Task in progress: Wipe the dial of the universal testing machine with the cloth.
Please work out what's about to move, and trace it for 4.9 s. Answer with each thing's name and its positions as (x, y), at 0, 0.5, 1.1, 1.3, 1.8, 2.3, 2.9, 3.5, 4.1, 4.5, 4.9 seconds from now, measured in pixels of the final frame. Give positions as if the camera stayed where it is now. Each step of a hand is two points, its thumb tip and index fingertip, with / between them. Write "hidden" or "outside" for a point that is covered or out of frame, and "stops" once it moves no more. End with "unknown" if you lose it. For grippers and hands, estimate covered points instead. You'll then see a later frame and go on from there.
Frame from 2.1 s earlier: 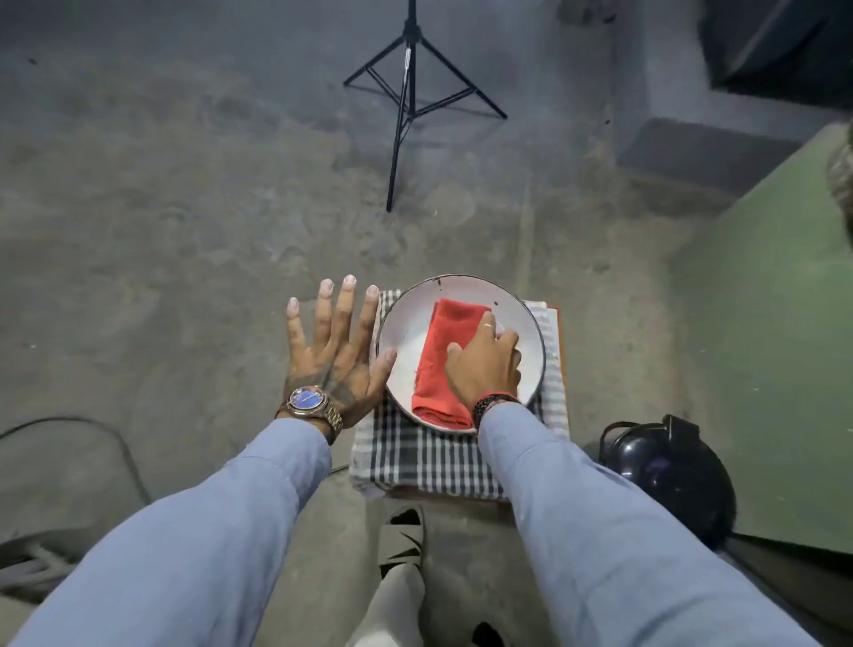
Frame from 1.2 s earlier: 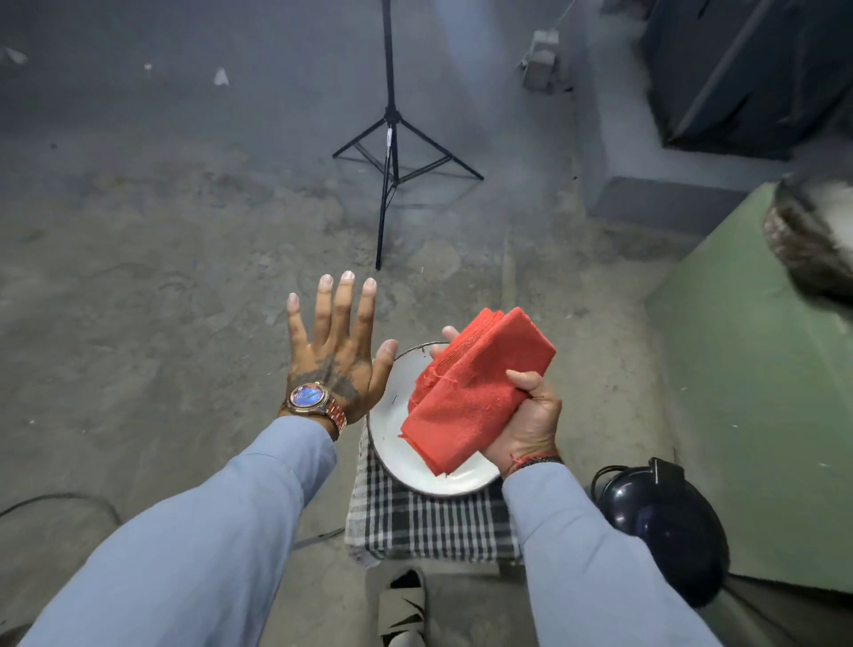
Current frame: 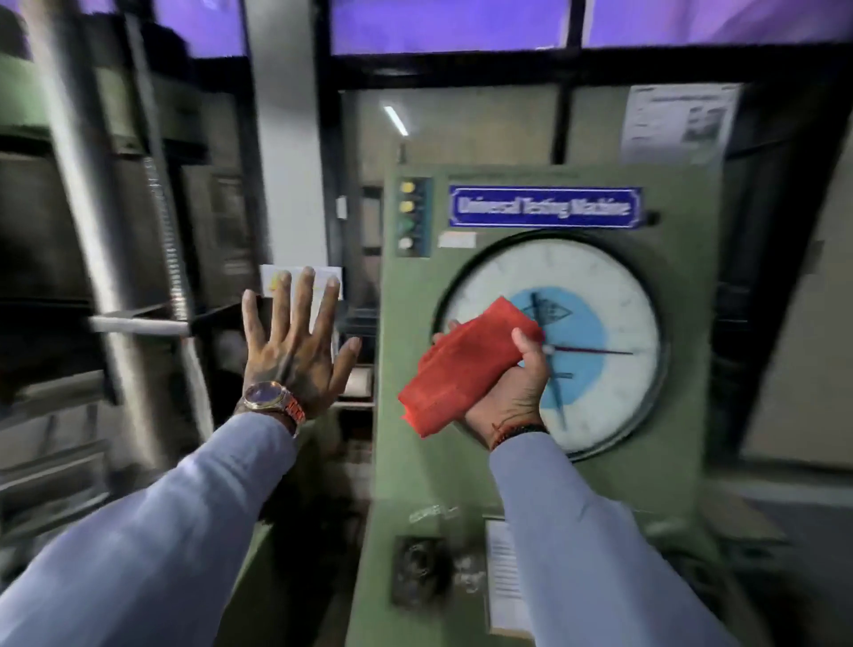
red cloth: (468, 365) (628, 296) (555, 267) (552, 268) (582, 270) (636, 324) (552, 264) (589, 271) (626, 265) (522, 239) (608, 251)
left hand: (367, 340)/(342, 283) (527, 303)/(508, 265) (506, 302)/(477, 268) (504, 308)/(474, 271) (507, 311)/(472, 273) stops
right hand: (517, 330)/(476, 326) (616, 272)/(645, 265) (516, 264)/(526, 237) (518, 272)/(517, 245) (534, 273)/(537, 245) (601, 312)/(619, 290) (513, 276)/(512, 248) (540, 273)/(557, 243) (593, 247)/(617, 225) (484, 252)/(477, 235) (575, 245)/(584, 221)

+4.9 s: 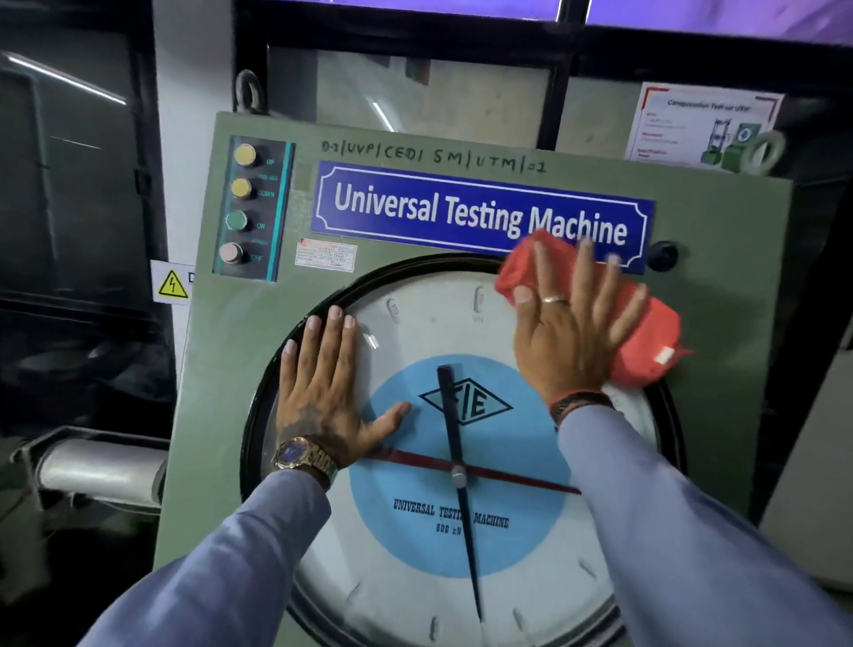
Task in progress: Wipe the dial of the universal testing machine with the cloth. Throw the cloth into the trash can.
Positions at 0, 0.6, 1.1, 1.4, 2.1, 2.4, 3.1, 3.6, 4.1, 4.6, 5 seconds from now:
red cloth: (590, 308) (453, 266) (624, 339) (565, 301) (616, 329) (535, 296) (550, 409) (484, 416) (15, 619) hidden hidden
left hand: (401, 400)/(340, 320) (406, 414)/(356, 335) (404, 416)/(353, 337) (399, 416)/(346, 343) (393, 423)/(334, 353) (393, 421)/(333, 353) (388, 422)/(335, 349) (278, 336)/(216, 252) outside unknown
right hand: (531, 289)/(552, 246) (381, 288)/(374, 244) (562, 313)/(594, 273) (488, 299)/(511, 242) (544, 316)/(577, 268) (454, 310)/(474, 248) (493, 410)/(500, 366) (601, 359)/(487, 337) (14, 544)/outside unknown

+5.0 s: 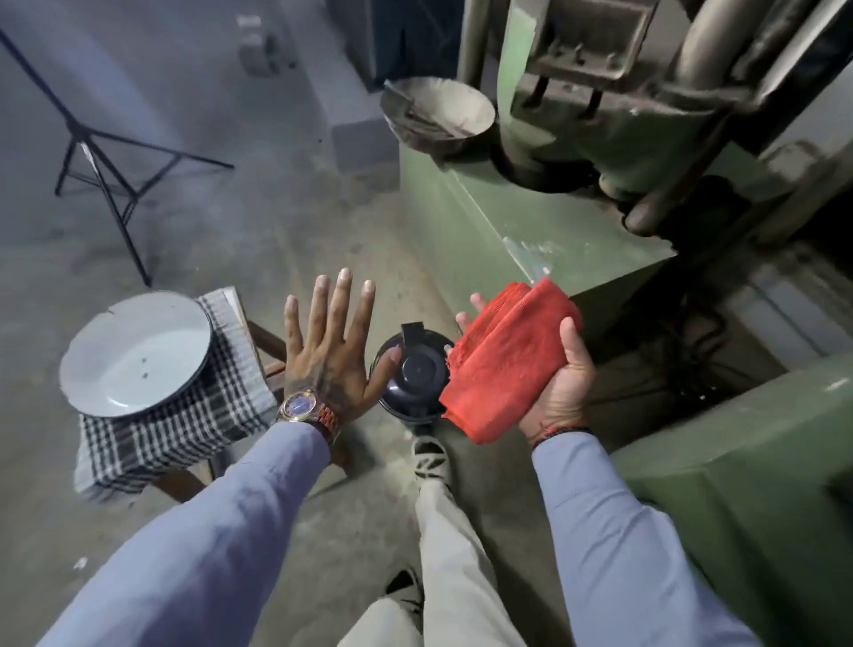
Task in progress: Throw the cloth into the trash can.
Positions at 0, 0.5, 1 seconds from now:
red cloth: (509, 360) (465, 374) (455, 392)
left hand: (391, 346)/(360, 283) (393, 352)/(371, 305) (390, 349)/(370, 310)
right hand: (539, 315)/(481, 299) (474, 339)/(443, 338) (470, 356)/(437, 362)

